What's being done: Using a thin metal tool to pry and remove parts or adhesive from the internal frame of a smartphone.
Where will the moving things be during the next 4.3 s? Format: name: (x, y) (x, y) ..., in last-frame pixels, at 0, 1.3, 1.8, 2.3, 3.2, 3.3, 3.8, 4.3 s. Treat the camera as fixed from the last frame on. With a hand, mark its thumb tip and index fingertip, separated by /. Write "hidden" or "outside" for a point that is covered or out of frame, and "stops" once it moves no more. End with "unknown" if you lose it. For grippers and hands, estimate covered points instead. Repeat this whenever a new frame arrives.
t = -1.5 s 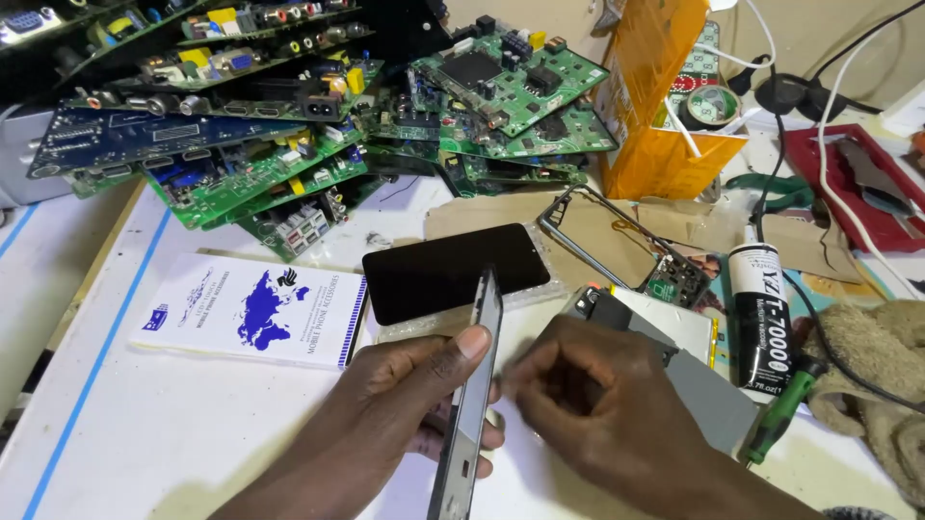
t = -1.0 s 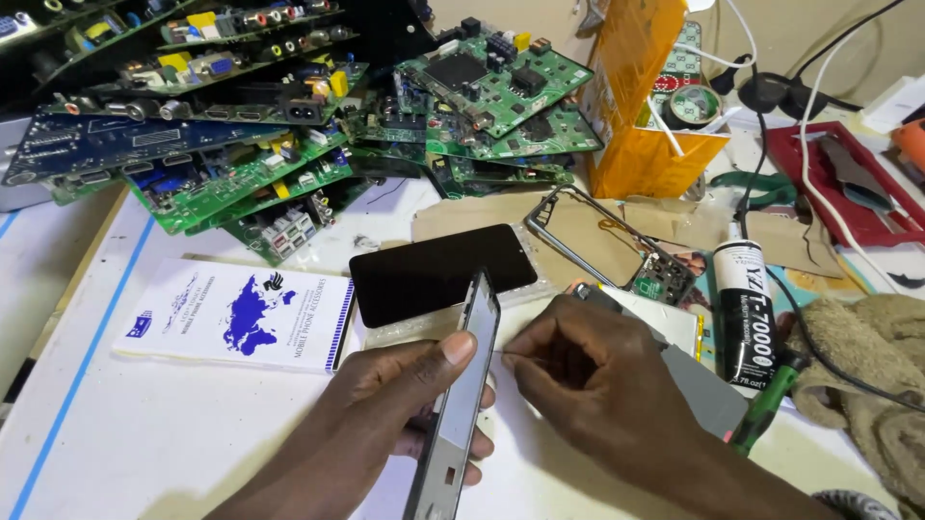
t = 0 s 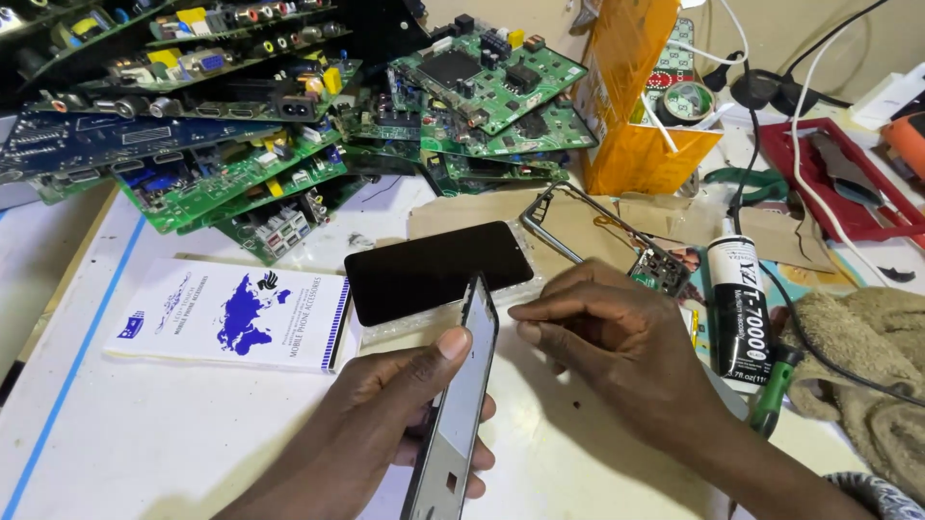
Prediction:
smartphone internal frame: (457, 402) (471, 409) (467, 409) (467, 405) (468, 410) (466, 407) (461, 396) (444, 381)
thin metal pry tool: hidden (513, 348) (510, 348) (507, 353) hidden hidden hidden (470, 472)
left hand: (482, 343)/(490, 403) (492, 362)/(478, 425) (485, 364)/(486, 418) (486, 357)/(485, 421) (490, 348)/(498, 413) (486, 350)/(497, 410) (468, 340)/(494, 408) (435, 319)/(479, 357)
right hand: (526, 352)/(526, 352) (515, 357)/(521, 348) (513, 353)/(513, 350) (515, 363)/(513, 359) (510, 376)/(508, 375) (512, 386)/(510, 385) (491, 438)/(487, 450) (477, 471)/(483, 470)

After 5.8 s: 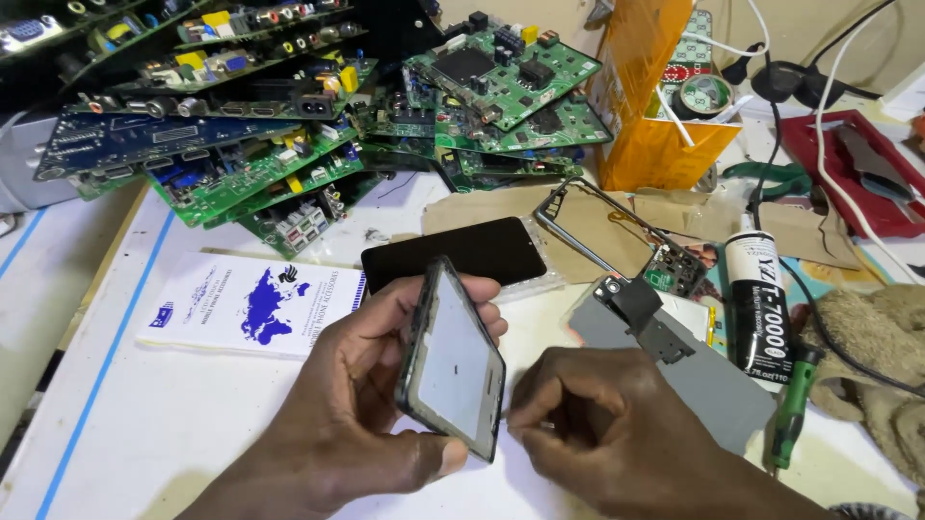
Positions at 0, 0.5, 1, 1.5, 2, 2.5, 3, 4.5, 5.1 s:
smartphone internal frame: (452, 361) (447, 350) (452, 350) (455, 339) (454, 337) (422, 328) (396, 319) (403, 326) (406, 329)
thin metal pry tool: (509, 419) hidden hidden hidden hidden hidden (497, 383) hidden hidden
left hand: (467, 449)/(492, 292) (460, 433)/(473, 275) (467, 438)/(477, 268) (464, 400)/(469, 259) (457, 376)/(463, 262) (402, 355)/(448, 249) (373, 383)/(427, 250) (394, 402)/(436, 255) (399, 413)/(436, 262)
right hand: (515, 428)/(517, 434) (560, 363)/(577, 359) (512, 391)/(512, 386) (651, 265)/(656, 272) (658, 257)/(657, 261) (572, 245)/(549, 224) (509, 390)/(501, 370) (483, 407)/(476, 389) (484, 423)/(484, 408)

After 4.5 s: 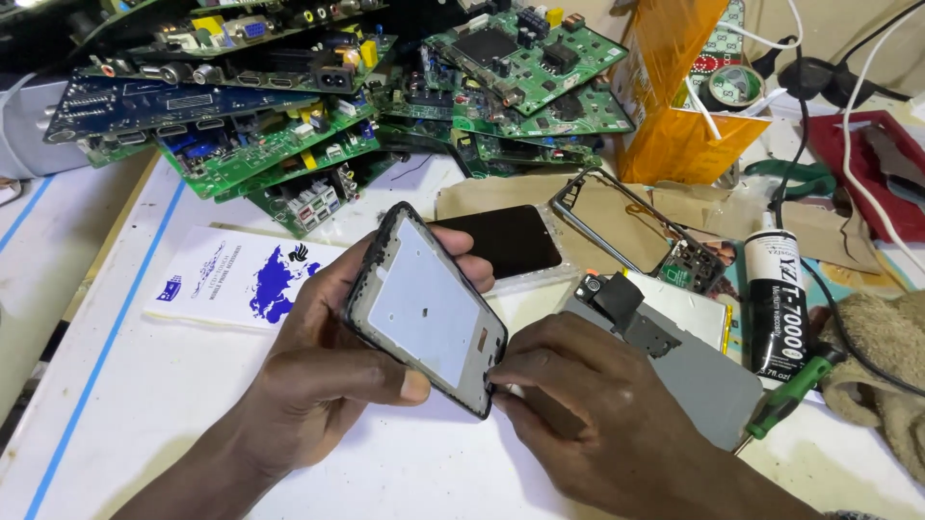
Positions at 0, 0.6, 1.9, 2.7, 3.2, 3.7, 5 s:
smartphone internal frame: (426, 311) (429, 313) (429, 310) (401, 292) (394, 309) (462, 288) (433, 399)
thin metal pry tool: hidden hidden hidden (515, 375) (484, 425) (554, 335) (567, 324)
left hand: (417, 388)/(460, 239) (422, 398)/(460, 246) (425, 385)/(462, 244) (372, 294)/(442, 217) (378, 235)/(436, 219) (360, 233)/(507, 223) (439, 302)/(523, 309)
right hand: (499, 396)/(494, 378) (498, 413)/(500, 398) (516, 369)/(515, 357) (546, 392)/(511, 373) (496, 429)/(503, 406) (565, 335)/(583, 322) (599, 335)/(589, 319)

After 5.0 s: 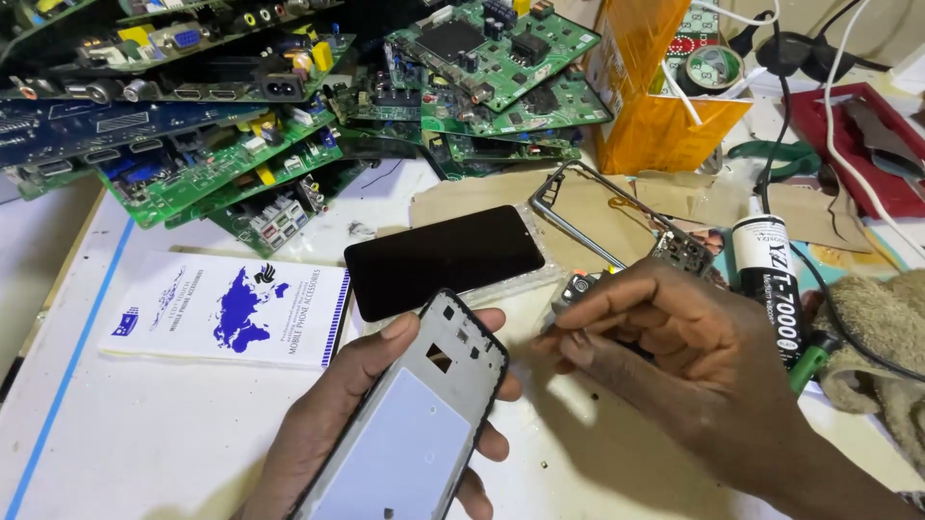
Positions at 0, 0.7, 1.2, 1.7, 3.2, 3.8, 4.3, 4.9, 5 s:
smartphone internal frame: (409, 426) (451, 424) (463, 424) (467, 430) (464, 433) (466, 435) (467, 437) (456, 431) (450, 422)
thin metal pry tool: (546, 337) (515, 347) (520, 344) (516, 393) (517, 380) (520, 377) (520, 368) (523, 380) (530, 367)
left hand: (408, 322)/(502, 320) (455, 329)/(512, 319) (472, 354)/(514, 330) (474, 348)/(510, 326) (475, 348)/(509, 317) (473, 352)/(509, 316) (474, 359)/(510, 318) (460, 356)/(495, 313) (450, 351)/(479, 302)
right hand: (581, 346)/(570, 329) (525, 373)/(523, 363) (525, 372)/(539, 364) (530, 390)/(552, 393) (537, 386)/(559, 389) (539, 383)/(561, 386) (547, 375)/(569, 381) (541, 378)/(563, 384) (542, 378)/(562, 381)

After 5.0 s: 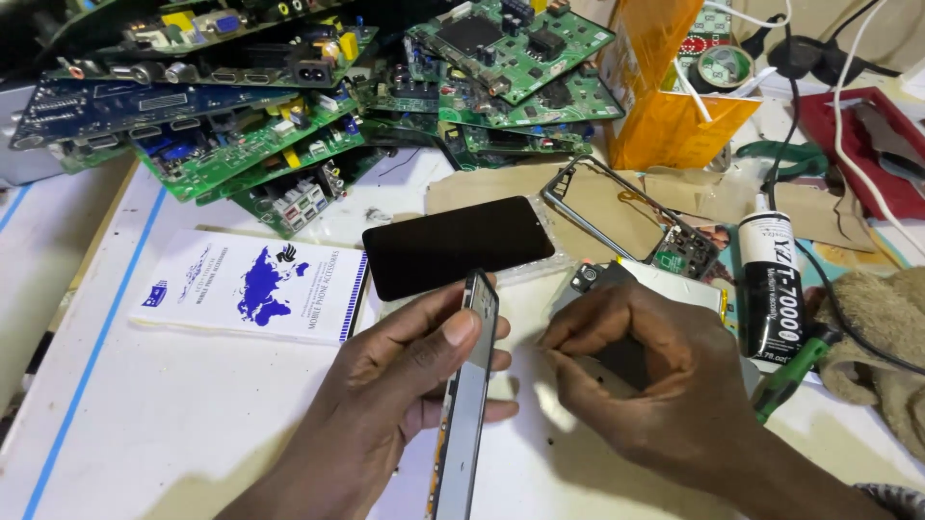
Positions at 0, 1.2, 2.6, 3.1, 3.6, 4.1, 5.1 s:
thin metal pry tool: (541, 347) (512, 361) (500, 401) (505, 394) (501, 386) (500, 386) (500, 377)
left hand: (466, 327)/(492, 286) (462, 319)/(504, 333) (470, 311)/(507, 353) (472, 314)/(507, 351) (468, 314)/(505, 341) (471, 317)/(505, 337) (471, 300)/(511, 339)
right hand: (552, 357)/(571, 360) (524, 371)/(554, 374) (507, 403)/(541, 414) (506, 398)/(537, 400) (503, 392)/(534, 396) (504, 388)/(538, 399) (504, 373)/(512, 362)

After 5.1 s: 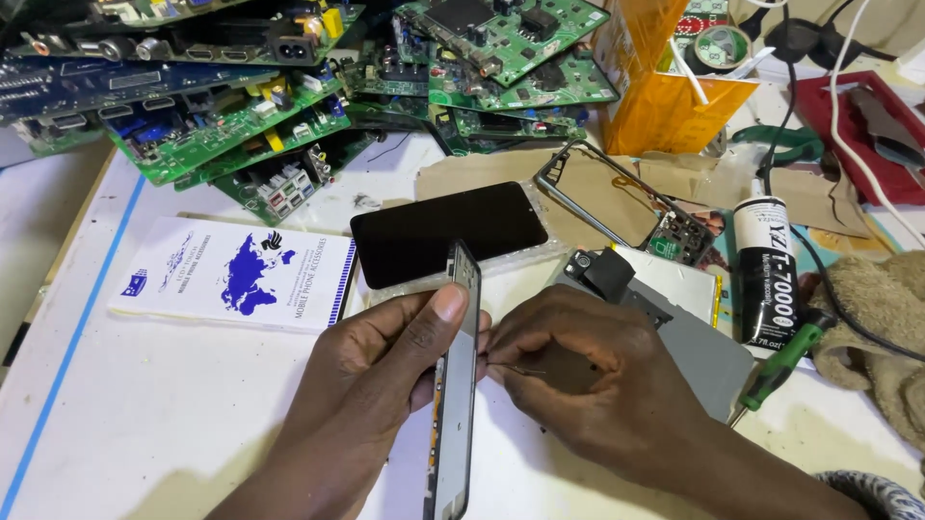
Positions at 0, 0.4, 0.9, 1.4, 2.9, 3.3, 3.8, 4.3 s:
thin metal pry tool: (493, 364) (484, 352) (491, 354) (483, 377) (482, 364) (483, 376) (481, 405) (486, 405)
left hand: (463, 284)/(504, 325) (470, 264)/(512, 308) (466, 268)/(506, 312) (479, 258)/(517, 300) (471, 277)/(506, 305) (468, 285)/(502, 308) (456, 295)/(485, 333) (458, 301)/(488, 311)
right hand: (497, 360)/(505, 348) (493, 359)/(493, 345) (489, 361)/(481, 347) (491, 365)/(483, 355) (480, 376)/(480, 373) (482, 377)/(484, 374) (472, 397)/(488, 406) (486, 401)/(503, 416)

